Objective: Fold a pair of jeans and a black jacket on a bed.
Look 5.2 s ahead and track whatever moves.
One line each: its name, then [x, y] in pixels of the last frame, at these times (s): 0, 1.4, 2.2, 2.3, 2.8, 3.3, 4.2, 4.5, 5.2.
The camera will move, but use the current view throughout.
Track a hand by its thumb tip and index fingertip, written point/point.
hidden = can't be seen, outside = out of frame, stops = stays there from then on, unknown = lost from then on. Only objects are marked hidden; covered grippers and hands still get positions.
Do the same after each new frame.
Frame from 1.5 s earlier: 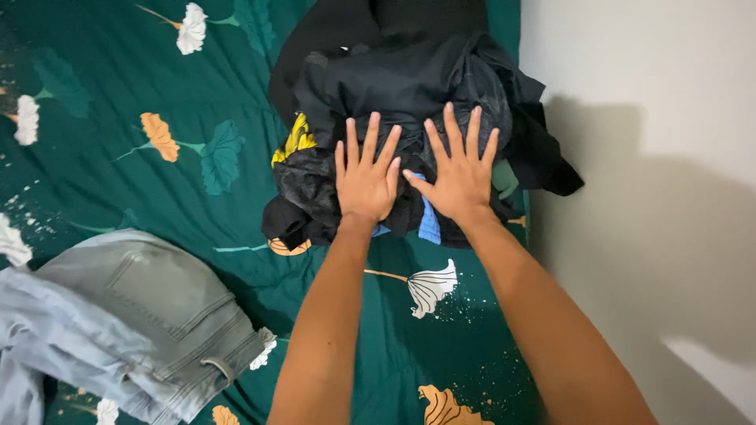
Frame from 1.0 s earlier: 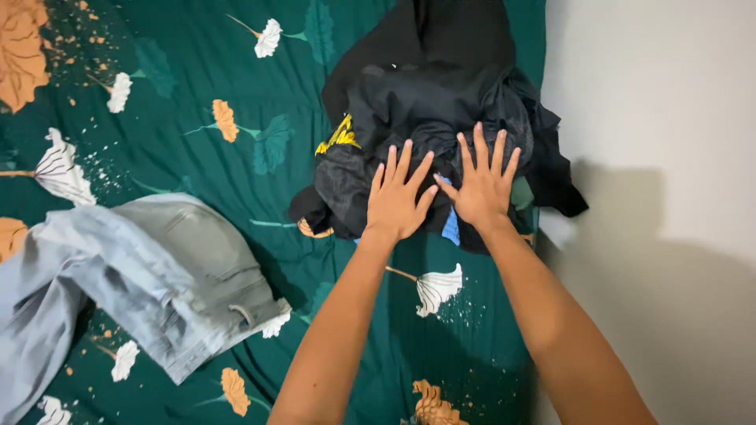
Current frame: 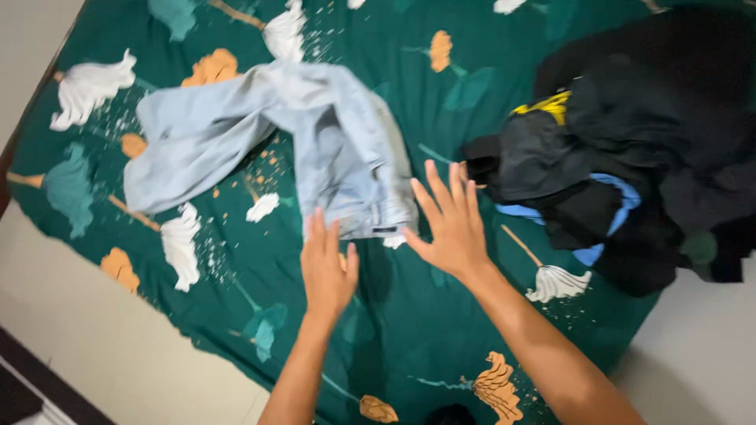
light blue jeans: [289, 118] [303, 120] [314, 135] [316, 135] [317, 115] [278, 134] [343, 298] [349, 284] [368, 259]
left hand: [352, 247]/[337, 220] [338, 238]/[331, 208] [342, 244]/[337, 214] [343, 245]/[337, 215] [334, 214]/[332, 187] [347, 272]/[348, 250] outside outside [390, 382]/[417, 362]
right hand: [404, 231]/[414, 181] [372, 238]/[369, 200] [381, 242]/[375, 207] [381, 244]/[376, 207] [370, 209]/[363, 175] [394, 251]/[370, 216] outside outside/[560, 423] outside/[498, 410]

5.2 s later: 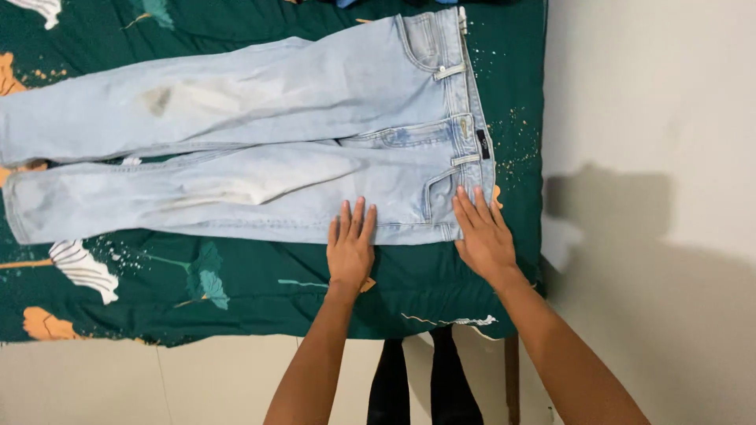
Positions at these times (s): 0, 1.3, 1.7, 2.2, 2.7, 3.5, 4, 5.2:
light blue jeans: [278, 148] [289, 183] [280, 169] [269, 166] [251, 165] [261, 176] [259, 163] [263, 160]
left hand: [366, 240]/[373, 207] [398, 310]/[391, 278] [306, 242]/[299, 221] [251, 182]/[250, 174] [200, 168]/[199, 153] [184, 228]/[176, 202] [185, 226]/[176, 199] [173, 236]/[167, 197]
right hand: [460, 244]/[454, 200] [500, 296]/[502, 253] [435, 242]/[437, 212] [357, 173]/[351, 143] [346, 173]/[348, 140] [278, 212]/[276, 183] [269, 242]/[267, 207] [265, 254]/[265, 219]

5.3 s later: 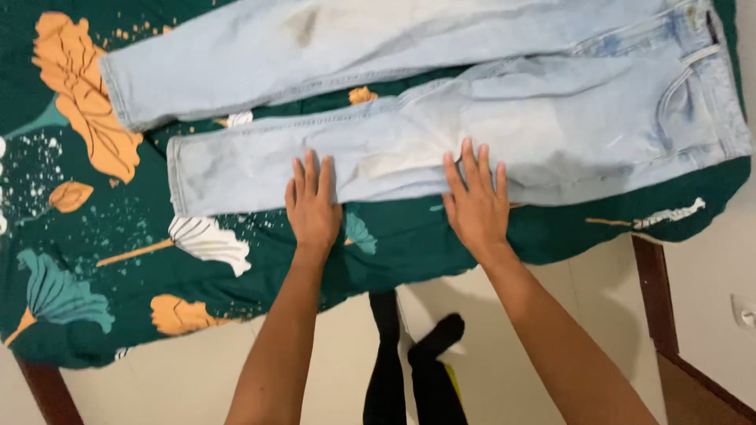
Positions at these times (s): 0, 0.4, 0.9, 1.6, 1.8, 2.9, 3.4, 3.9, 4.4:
light blue jeans: [449, 89] [455, 93] [452, 120] [429, 163] [410, 165] [359, 177] [344, 191] [334, 194] [354, 181]
left hand: [330, 194]/[325, 155] [305, 228]/[321, 193] [285, 265]/[274, 226] [250, 298]/[246, 261] [256, 301]/[239, 264] [184, 250]/[178, 240] [224, 301]/[222, 290] [216, 298]/[214, 296] [259, 233]/[236, 206]
right hand: [444, 192]/[447, 151] [469, 217]/[452, 192] [402, 257]/[386, 224] [375, 259]/[347, 227] [345, 278]/[331, 237] [292, 213]/[277, 195] [270, 253]/[255, 221] [263, 247]/[248, 216] [299, 215]/[287, 181]

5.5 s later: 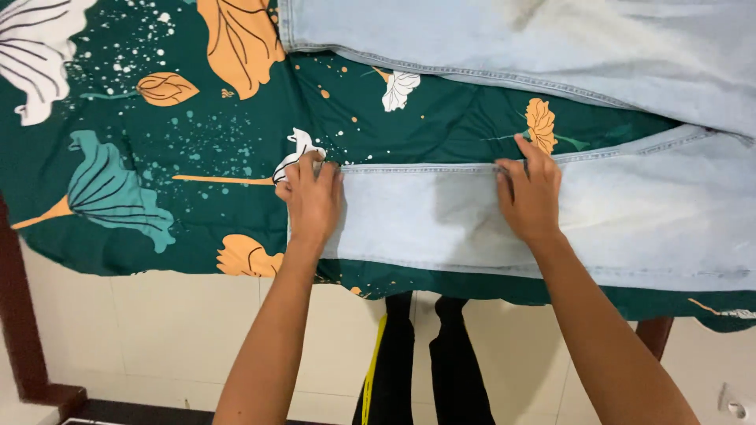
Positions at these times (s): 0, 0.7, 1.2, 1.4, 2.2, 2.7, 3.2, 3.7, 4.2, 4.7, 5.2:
light blue jeans: [585, 165] [573, 135] [581, 138] [588, 142] [618, 149] [634, 126] [656, 123] [659, 135] [658, 135] [647, 138] [711, 146]
left hand: [339, 179]/[337, 168] [335, 156]/[328, 133] [372, 198]/[370, 165] [423, 232]/[433, 187] [517, 259]/[550, 218] [619, 247]/[670, 217] [684, 262]/[752, 242] [738, 270]/[747, 240] outside [752, 204]/outside outside
right hand: [501, 178]/[499, 164] [471, 158]/[472, 133] [517, 205]/[538, 169] [514, 232]/[541, 191] [614, 272]/[622, 235] [738, 269]/outside outside outside outside outside outside

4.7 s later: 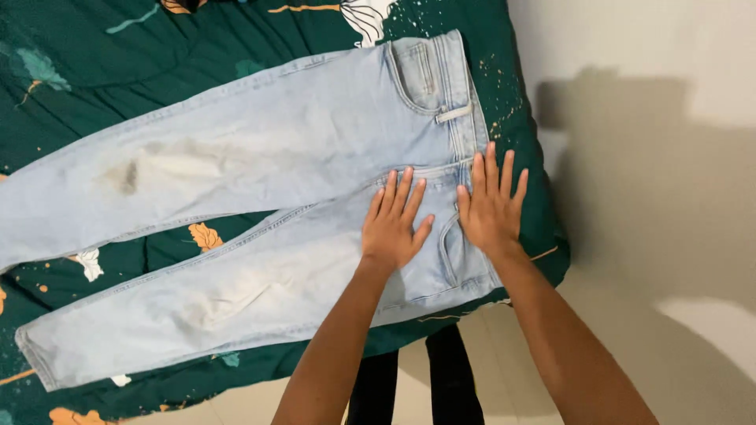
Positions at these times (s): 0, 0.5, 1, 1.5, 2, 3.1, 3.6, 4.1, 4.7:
light blue jeans: [283, 213] [309, 214] [308, 205] [306, 213] [286, 234] [266, 234] [259, 224] [244, 241] [238, 243]
left hand: [429, 218]/[419, 178] [462, 194]/[450, 163] [487, 94]/[467, 51] [497, 101]/[477, 62] [372, 172]/[351, 143] [364, 168]/[342, 140] [261, 228]/[236, 188] [223, 237]/[213, 208] [167, 240]/[148, 213]
right hand: [460, 188]/[479, 152] [501, 154]/[508, 122] [477, 52]/[472, 45] [498, 54]/[475, 48] [411, 153]/[410, 108] [392, 144]/[391, 101] [290, 216]/[272, 166] [277, 205]/[241, 184] [221, 229]/[183, 211]

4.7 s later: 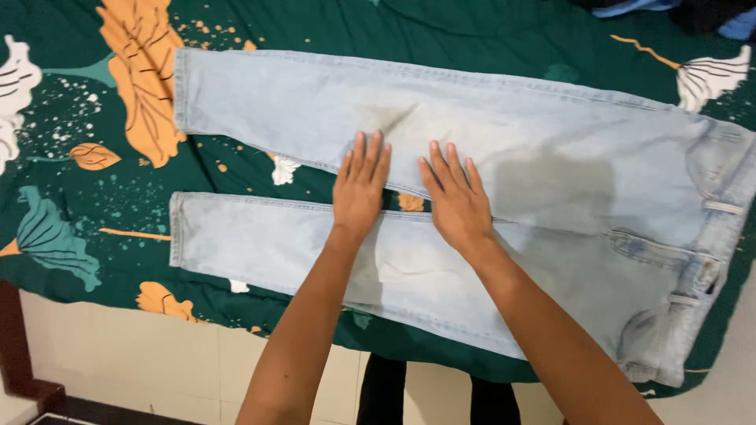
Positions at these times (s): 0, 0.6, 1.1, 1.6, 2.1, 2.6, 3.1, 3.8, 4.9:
light blue jeans: [461, 213] [444, 201] [418, 198] [388, 197] [385, 190] [383, 179] [373, 173] [381, 176] [393, 189]
left hand: [375, 174]/[386, 142] [312, 159]/[320, 120] [264, 158]/[268, 123] [236, 163]/[233, 127] [226, 137]/[215, 110] [214, 82]/[217, 67] [195, 84]/[183, 50] [260, 119]/[221, 87] [271, 129]/[260, 93]
right hand: [444, 191]/[426, 157] [397, 182]/[374, 145] [367, 178]/[342, 147] [310, 185]/[286, 139] [298, 135]/[293, 93] [318, 136]/[312, 95] [321, 136]/[316, 98] [314, 132]/[310, 93] [297, 131]/[294, 88]

